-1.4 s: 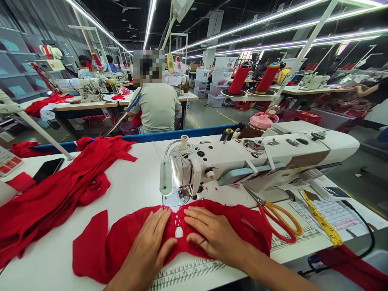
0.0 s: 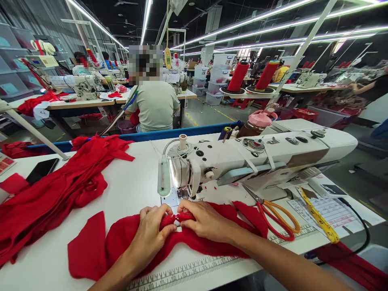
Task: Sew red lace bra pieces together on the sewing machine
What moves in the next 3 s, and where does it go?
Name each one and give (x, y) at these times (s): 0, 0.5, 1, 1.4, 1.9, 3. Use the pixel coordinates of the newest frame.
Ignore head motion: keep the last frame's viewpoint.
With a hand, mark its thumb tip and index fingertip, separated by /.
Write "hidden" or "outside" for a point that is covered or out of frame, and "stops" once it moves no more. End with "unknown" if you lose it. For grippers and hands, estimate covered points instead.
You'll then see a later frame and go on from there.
left hand: (171, 222)/(171, 220) (173, 230)/(176, 219) (169, 236)/(170, 208) (168, 236)/(170, 209) (167, 239)/(169, 211) (167, 240)/(168, 211)
right hand: (183, 221)/(181, 216) (180, 234)/(175, 220) (182, 246)/(178, 210) (183, 244)/(178, 210) (183, 246)/(178, 210) (185, 250)/(178, 211)

